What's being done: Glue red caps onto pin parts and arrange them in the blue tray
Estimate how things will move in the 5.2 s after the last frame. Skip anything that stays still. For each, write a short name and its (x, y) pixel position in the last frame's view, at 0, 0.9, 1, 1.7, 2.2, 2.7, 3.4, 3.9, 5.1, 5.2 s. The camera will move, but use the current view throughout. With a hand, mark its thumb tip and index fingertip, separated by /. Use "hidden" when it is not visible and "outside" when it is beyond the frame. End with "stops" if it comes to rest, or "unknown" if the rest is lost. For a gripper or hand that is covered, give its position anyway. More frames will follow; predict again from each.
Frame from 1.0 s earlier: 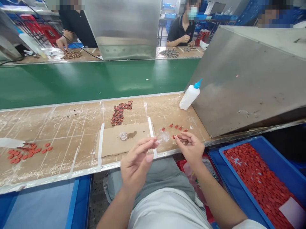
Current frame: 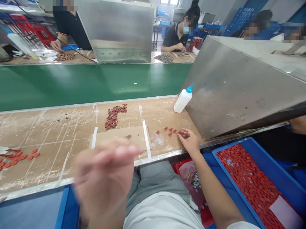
bunch of red capped pins: (172, 131) (169, 130) (169, 131) (162, 126) (162, 127) (162, 127) (164, 123) (160, 120) outside outside
handful of pin parts: hidden hidden hidden hidden hidden hidden hidden (114, 189) outside outside
right hand: (179, 134)/(182, 129) (169, 136)/(173, 126) (167, 136)/(172, 125) (156, 129)/(160, 124) (157, 128)/(160, 123) (157, 127)/(160, 125) (159, 122)/(161, 124) (155, 114)/(161, 119) outside outside

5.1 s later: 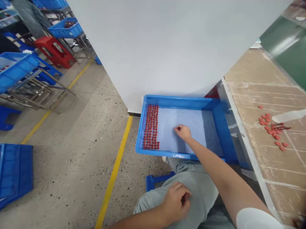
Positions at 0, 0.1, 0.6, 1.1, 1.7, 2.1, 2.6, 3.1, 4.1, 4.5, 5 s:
bunch of red capped pins: (178, 128) (175, 129) stops
red capped pin: hidden hidden hidden hidden hidden hidden hidden hidden (169, 127) (161, 135) (159, 136)
right hand: (175, 128)/(177, 130) (172, 128)/(174, 130) (172, 134)/(174, 128) (171, 132)/(170, 133) (165, 137)/(160, 135) (164, 139)/(160, 134) (161, 140)/(158, 137) (161, 140)/(158, 137) (169, 127)/(170, 127) (161, 137)/(161, 133) (161, 136)/(158, 133)

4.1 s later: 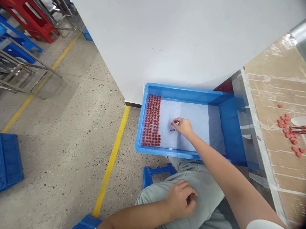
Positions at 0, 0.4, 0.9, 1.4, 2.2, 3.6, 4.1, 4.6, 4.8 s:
red capped pin: (172, 123) (163, 131) (160, 131) (160, 132) (160, 133) hidden hidden hidden hidden
red capped pin: hidden hidden hidden hidden (175, 125) (162, 130) stops
right hand: (173, 123)/(173, 122) (163, 133)/(163, 129) (163, 132)/(160, 128) (163, 133)/(159, 130) (176, 126)/(176, 123) (163, 130)/(161, 128) (168, 127)/(169, 125) (177, 131)/(177, 127) (180, 131)/(180, 127)

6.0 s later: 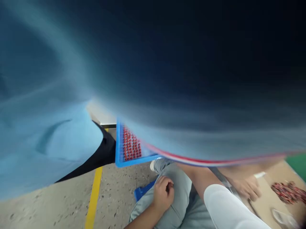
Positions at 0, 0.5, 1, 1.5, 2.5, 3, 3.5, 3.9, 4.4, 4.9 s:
red capped pin: hidden (146, 138) (144, 138) (141, 137) (140, 136) (139, 138) (138, 139) (138, 138) hidden hidden
right hand: (146, 140)/(147, 137) (144, 141)/(145, 139) (144, 140)/(143, 137) (143, 138)/(141, 136) (142, 137)/(140, 135) (140, 139)/(140, 139) (139, 140)/(140, 140) (141, 135)/(141, 135) (141, 139)/(139, 138) (145, 134)/(142, 133)

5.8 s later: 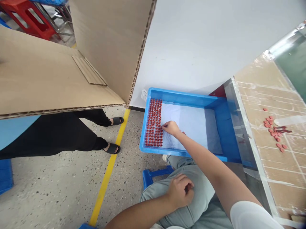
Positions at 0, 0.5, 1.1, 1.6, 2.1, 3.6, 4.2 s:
red capped pin: hidden hidden hidden hidden hidden (188, 140) (180, 131)
right hand: (162, 127)/(162, 128) (172, 121)/(172, 123) (175, 130)/(174, 128) (174, 128)/(171, 124) (168, 128)/(167, 124) (185, 138)/(189, 137) (181, 134)/(179, 133)

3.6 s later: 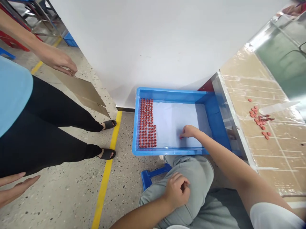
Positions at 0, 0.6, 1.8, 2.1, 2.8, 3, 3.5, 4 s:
red capped pin: (181, 137) (173, 130) (156, 122) (155, 121) (155, 124) (156, 123) (155, 121) (155, 121)
right hand: (179, 136)/(183, 135) (174, 132)/(173, 131) (158, 125)/(155, 123) (157, 124)/(154, 122) (156, 126)/(157, 124) (156, 126)/(156, 125) (155, 123)/(156, 121) (155, 123)/(155, 122)

